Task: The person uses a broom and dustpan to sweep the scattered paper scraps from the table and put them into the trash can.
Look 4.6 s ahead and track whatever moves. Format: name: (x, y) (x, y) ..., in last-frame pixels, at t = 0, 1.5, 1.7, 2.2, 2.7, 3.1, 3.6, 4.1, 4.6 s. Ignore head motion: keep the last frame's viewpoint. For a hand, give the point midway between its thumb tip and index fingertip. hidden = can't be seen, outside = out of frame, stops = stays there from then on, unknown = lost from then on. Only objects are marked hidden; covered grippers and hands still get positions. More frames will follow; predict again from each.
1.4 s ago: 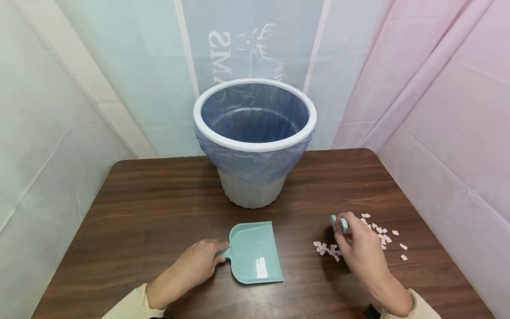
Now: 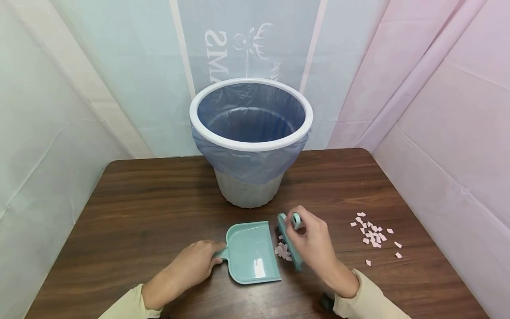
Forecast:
mint green dustpan: (251, 253) (251, 253) (252, 252) (252, 253) (252, 252) (251, 253) (244, 250) (223, 241) (190, 220)
teal hand brush: (289, 241) (278, 242) (282, 237) (276, 241) (293, 236) (320, 232) (338, 231) stops
small bunch of pink paper scraps: (282, 251) (256, 258) (256, 258) (256, 258) (256, 258) (256, 258) (248, 254) (229, 245) (197, 223)
left hand: (227, 258) (227, 258) (226, 260) (226, 258) (226, 259) (225, 257) (219, 254) (195, 249) (159, 233)
right hand: (293, 224) (288, 220) (291, 219) (287, 220) (307, 215) (338, 210) (361, 208) (364, 207) (366, 207)

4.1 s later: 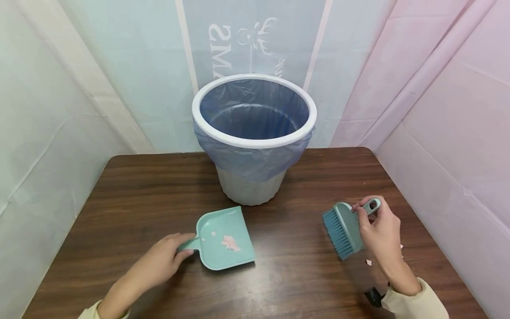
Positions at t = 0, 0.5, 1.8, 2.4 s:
mint green dustpan: (224, 238) (191, 216) (127, 123) (141, 84)
small bunch of pink paper scraps: (229, 243) (199, 220) (139, 125) (153, 88)
left hand: (196, 245) (160, 229) (80, 129) (86, 81)

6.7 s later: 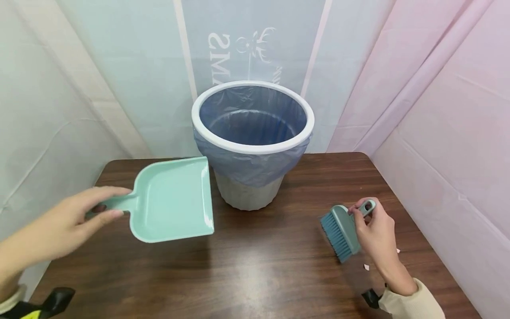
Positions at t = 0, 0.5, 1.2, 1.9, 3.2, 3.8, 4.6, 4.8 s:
mint green dustpan: (173, 200) (201, 233) (232, 255) stops
teal hand brush: (340, 233) (341, 233) (340, 233) (368, 220) (378, 233) (371, 215) (362, 230) (365, 231)
larger bunch of pink paper scraps: hidden hidden hidden (375, 247) (365, 235) (348, 234) (350, 245) (352, 249)
left hand: (126, 207) (166, 236) (204, 259) stops
right hand: (363, 210) (364, 209) (362, 209) (396, 199) (392, 210) (388, 202) (379, 224) (386, 219)

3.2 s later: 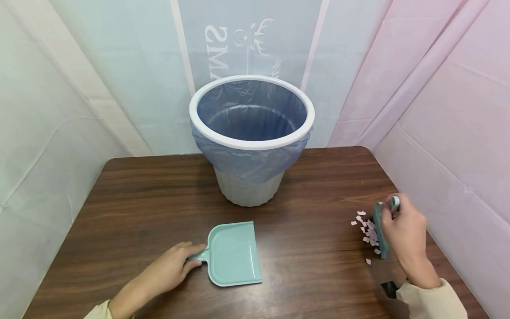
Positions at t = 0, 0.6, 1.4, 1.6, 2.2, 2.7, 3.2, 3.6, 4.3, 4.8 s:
teal hand brush: (381, 229) (374, 210) (365, 226) (367, 227) (383, 246) (358, 236) (343, 231) (334, 228) (325, 226) (319, 226)
larger bunch of pink paper scraps: (367, 230) (351, 229) (352, 241) (354, 245) (354, 245) (347, 243) (340, 239) (335, 240) (315, 241) (315, 242)
right hand: (395, 205) (390, 196) (381, 219) (389, 214) (396, 218) (369, 215) (350, 217) (342, 223) (335, 216) (330, 227)

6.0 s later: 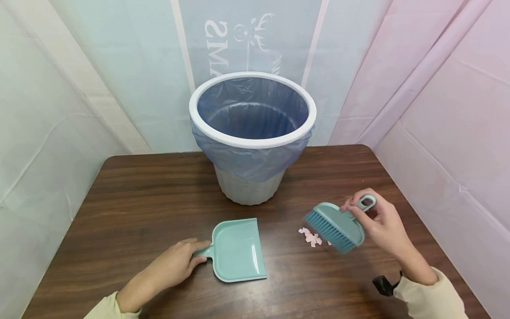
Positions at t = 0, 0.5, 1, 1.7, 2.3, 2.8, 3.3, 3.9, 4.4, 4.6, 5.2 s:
teal hand brush: (336, 226) (340, 222) (314, 224) (290, 230) (269, 241) (256, 236) (273, 228) (285, 233) (277, 234) (263, 235) (269, 228)
larger bunch of pink paper scraps: (312, 237) (312, 237) (306, 235) (285, 238) (262, 246) (245, 247) (246, 246) (246, 246) (238, 245) stops
right hand: (356, 208) (343, 214) (314, 221) (287, 222) (268, 225) (262, 224) (283, 212) (291, 213) (278, 218) (270, 219) (280, 213)

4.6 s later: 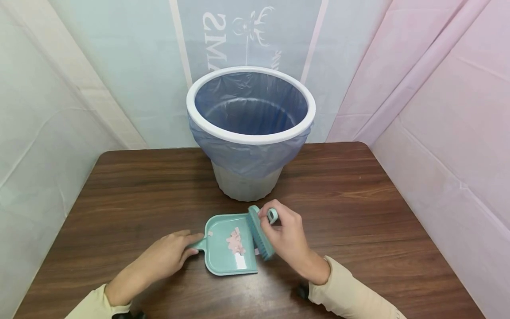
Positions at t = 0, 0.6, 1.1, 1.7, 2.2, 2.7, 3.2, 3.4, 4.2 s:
mint green dustpan: (230, 244) (231, 244) (230, 244) (228, 242) (212, 235) (186, 213) (150, 173) (140, 158) (119, 97)
teal hand brush: (261, 232) (266, 225) (287, 226) (324, 225) (329, 226) stops
larger bunch of pink paper scraps: (235, 241) (235, 241) (235, 241) (233, 240) (219, 233) (194, 211) (161, 171) (152, 155) (136, 93)
left hand: (203, 245) (202, 246) (203, 248) (200, 247) (183, 242) (152, 221) (107, 182) (94, 165) (60, 93)
right hand: (267, 216) (277, 210) (299, 204) (345, 202) (350, 203) stops

